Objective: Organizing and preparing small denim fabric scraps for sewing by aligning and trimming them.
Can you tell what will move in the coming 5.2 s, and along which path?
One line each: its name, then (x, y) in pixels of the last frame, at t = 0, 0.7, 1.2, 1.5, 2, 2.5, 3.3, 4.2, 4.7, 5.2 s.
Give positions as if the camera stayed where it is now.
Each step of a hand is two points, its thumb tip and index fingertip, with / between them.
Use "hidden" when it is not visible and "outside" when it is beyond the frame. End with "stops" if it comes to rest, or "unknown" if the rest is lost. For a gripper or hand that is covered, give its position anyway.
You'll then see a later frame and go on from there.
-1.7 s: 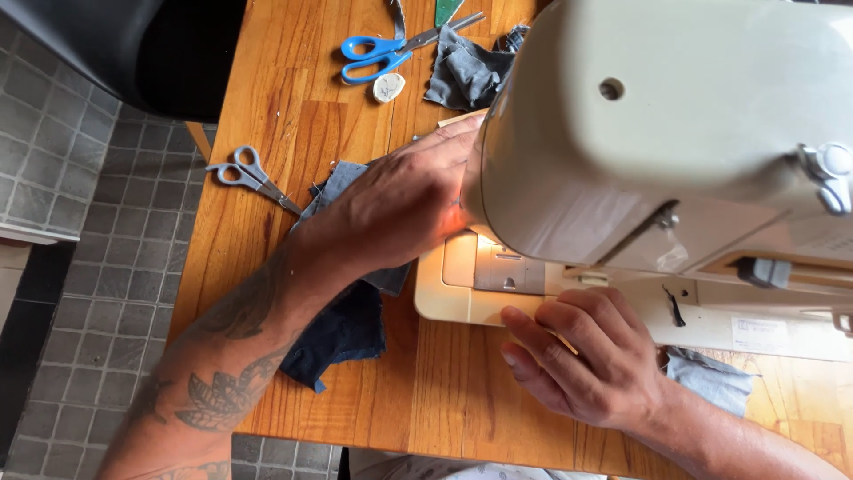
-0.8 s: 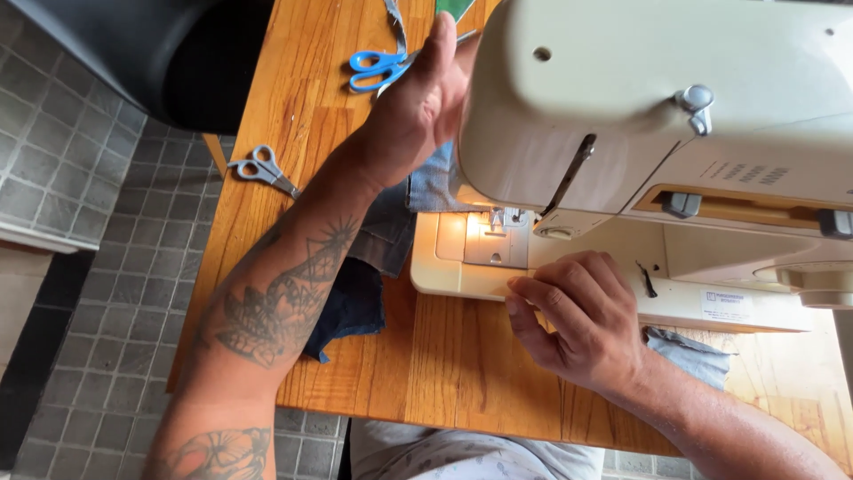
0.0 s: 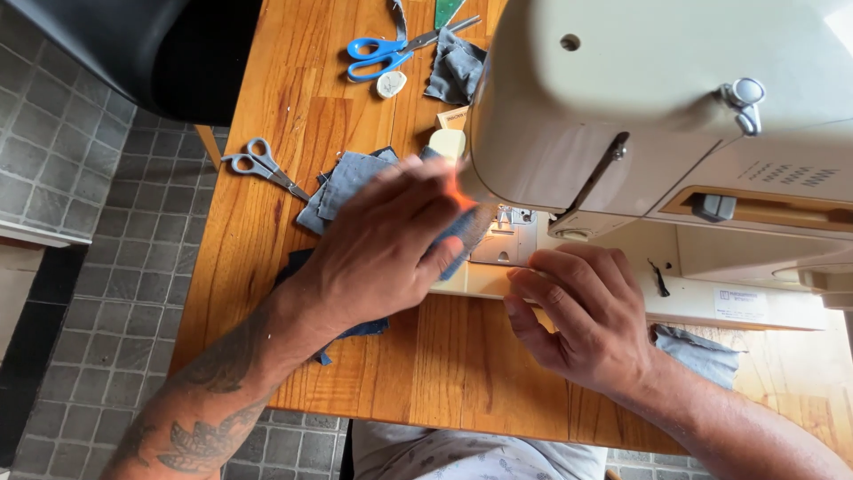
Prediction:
layered blue denim square: (457, 229) (470, 240) (469, 242) (463, 245) (460, 236) (460, 237) (467, 233) (472, 239) (473, 240) (460, 237)
left hand: (460, 247)/(466, 200) (497, 286)/(502, 230) (502, 296)/(508, 231) (503, 309)/(499, 233) (507, 313)/(495, 218) (509, 317)/(497, 224) (519, 324)/(501, 224) (531, 328)/(506, 230) (533, 326)/(505, 229) (520, 316)/(495, 222)
right hand: (515, 292)/(519, 281) (514, 285)/(512, 263) (634, 253)/(624, 247) (628, 245)/(618, 239) (608, 262)/(600, 255) (606, 262)/(598, 253) (599, 254)/(592, 244) (596, 242)/(590, 231) (592, 236)/(587, 225) (589, 228)/(584, 216)

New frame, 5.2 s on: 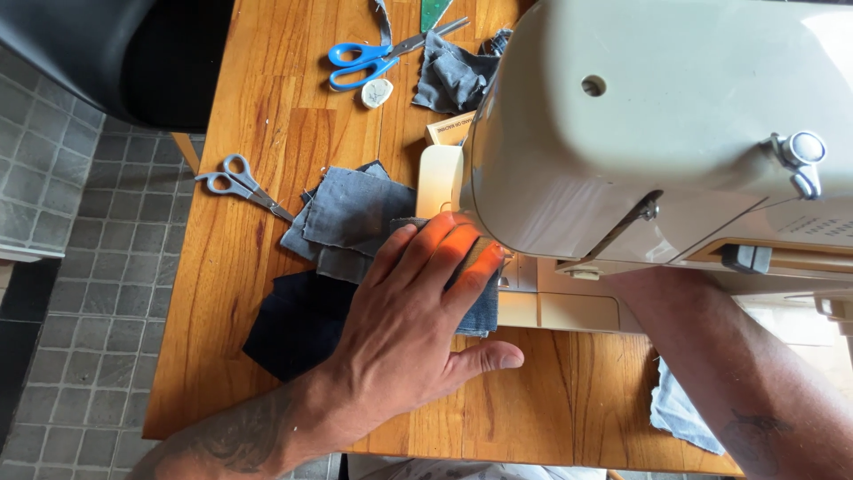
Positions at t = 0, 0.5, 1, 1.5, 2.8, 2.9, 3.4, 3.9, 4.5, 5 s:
left hand: (526, 359)/(494, 253) (526, 366)/(490, 254) (541, 368)/(505, 259) (543, 366)/(506, 256) (496, 306)/(496, 265) (494, 308)/(494, 263) (495, 330)/(485, 310) (489, 313)/(474, 313) (435, 320)/(438, 315) (430, 309)/(429, 314)
right hand: (584, 236)/(578, 222) (581, 231)/(577, 218) (575, 230)/(573, 216) (570, 229)/(569, 215) (592, 213)/(597, 188) (595, 215)/(599, 189) (510, 341)/(516, 339) stops

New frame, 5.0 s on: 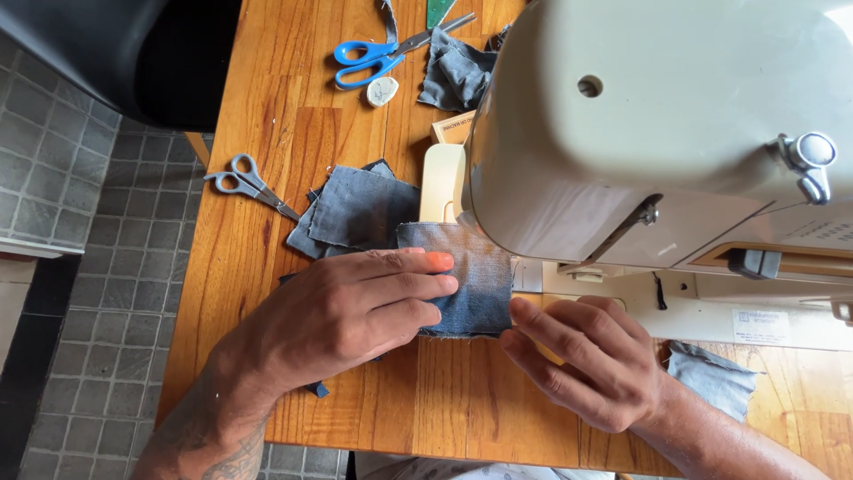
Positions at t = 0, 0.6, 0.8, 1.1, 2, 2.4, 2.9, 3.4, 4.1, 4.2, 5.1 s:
layered blue denim square: (458, 277) (456, 278) (461, 280) (463, 276) (459, 276) (463, 268) (463, 268) (456, 277) (443, 293) (443, 293) (464, 273)
left hand: (430, 311)/(429, 316) (473, 355)/(484, 297) (486, 368)/(488, 296) (496, 377)/(490, 279) (503, 382)/(501, 268) (504, 381)/(507, 266) (505, 386)/(503, 266) (500, 389)/(495, 267) (460, 351)/(473, 279) (467, 356)/(478, 276) (508, 369)/(510, 259)
right hand: (512, 337)/(517, 343) (511, 351)/(507, 342) (506, 353)/(506, 336) (503, 351)/(498, 329) (510, 369)/(495, 339) (511, 355)/(501, 327) (514, 351)/(502, 328) (528, 309)/(515, 272) (541, 304)/(514, 268) (541, 302)/(512, 266) (564, 290)/(547, 274)

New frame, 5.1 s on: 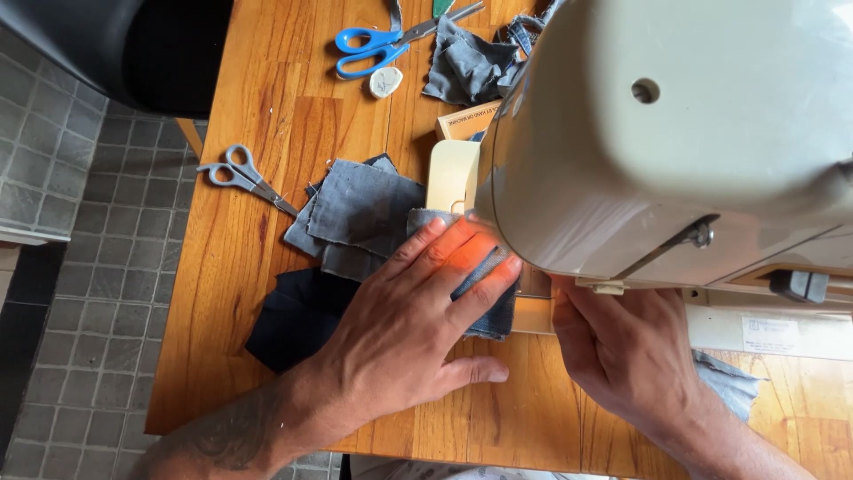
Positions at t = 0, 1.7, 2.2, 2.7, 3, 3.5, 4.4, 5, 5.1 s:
left hand: (509, 375)/(515, 263) (496, 322)/(518, 269) (497, 325)/(520, 272) (494, 323)/(515, 271) (489, 326)/(498, 263) (478, 304)/(500, 261) (476, 304)/(498, 255) (478, 294)/(488, 256) (477, 291)/(484, 259)

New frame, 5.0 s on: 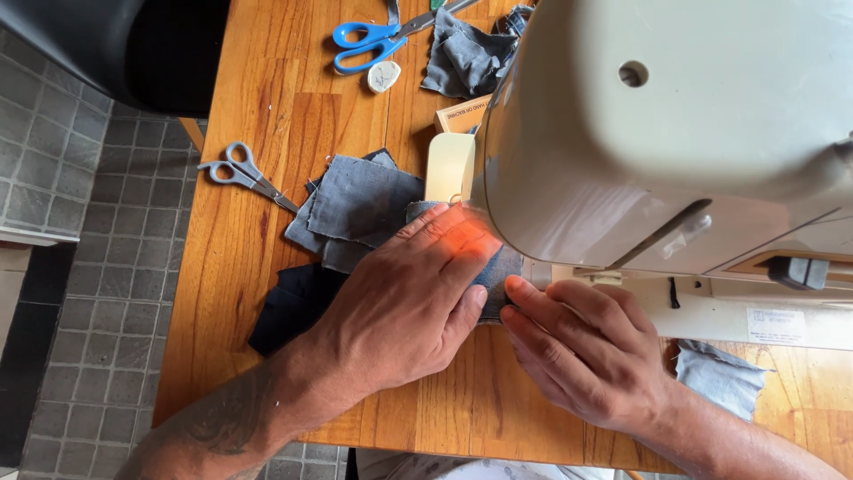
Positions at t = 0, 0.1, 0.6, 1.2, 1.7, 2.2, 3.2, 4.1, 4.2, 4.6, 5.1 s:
layered blue denim square: (476, 264) (474, 261) (477, 249) (474, 239) (470, 231) (463, 224) (457, 206) (451, 188) stops
left hand: (481, 287)/(491, 249) (480, 285)/(487, 252) (478, 272)/(474, 246) (477, 257)/(465, 234) (480, 248)/(466, 239) (489, 248)/(462, 200) (471, 212)/(473, 171) (496, 18)/(616, 74) (472, 16)/(609, 42) (459, 73)/(478, 33) (410, 149)/(413, 138)
right hand: (514, 326)/(517, 316) (516, 326)/(514, 311) (508, 327)/(510, 299) (498, 328)/(510, 290) (494, 328)/(514, 272) (494, 335)/(518, 272) (509, 341)/(526, 288) (524, 346)/(532, 305) (523, 346)/(532, 305) (527, 343)/(532, 307) (531, 341)/(532, 312)

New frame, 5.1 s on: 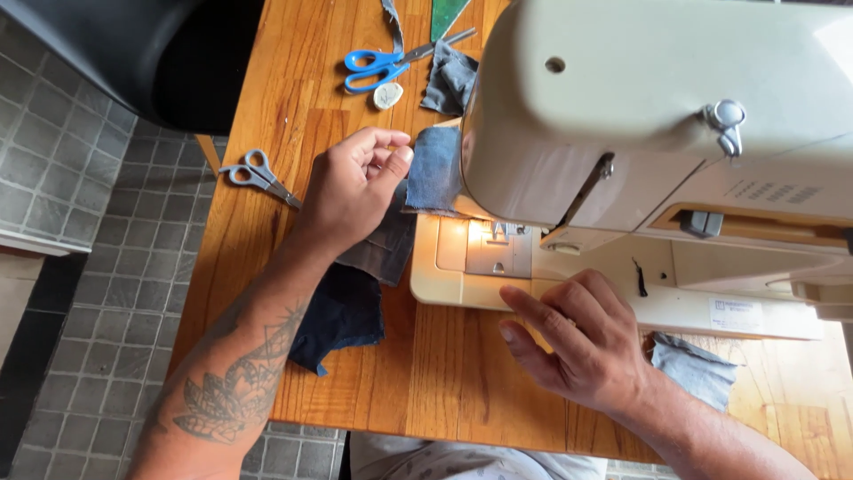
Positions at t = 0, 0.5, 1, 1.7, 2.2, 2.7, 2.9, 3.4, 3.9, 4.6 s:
layered blue denim square: (435, 172) (435, 172) (435, 172) (447, 191) (447, 262) (456, 278) (465, 270) (463, 269) (452, 267) (449, 275)
left hand: (407, 152)/(410, 144) (403, 160)/(415, 143) (397, 148)/(410, 144) (448, 192)/(438, 196) (447, 251)/(422, 246) (412, 219)/(401, 222) (504, 318)/(472, 308) (495, 304)/(481, 301) (412, 218)/(401, 217) (424, 230)/(418, 231)
right hand: (510, 319)/(509, 288) (513, 321)/(512, 291) (514, 320)/(512, 291) (517, 321)/(512, 294) (516, 320)/(512, 295) (520, 312)/(518, 298) (533, 306)/(527, 302) (495, 331)/(516, 302) (516, 318)/(517, 313) (515, 320)/(513, 321)

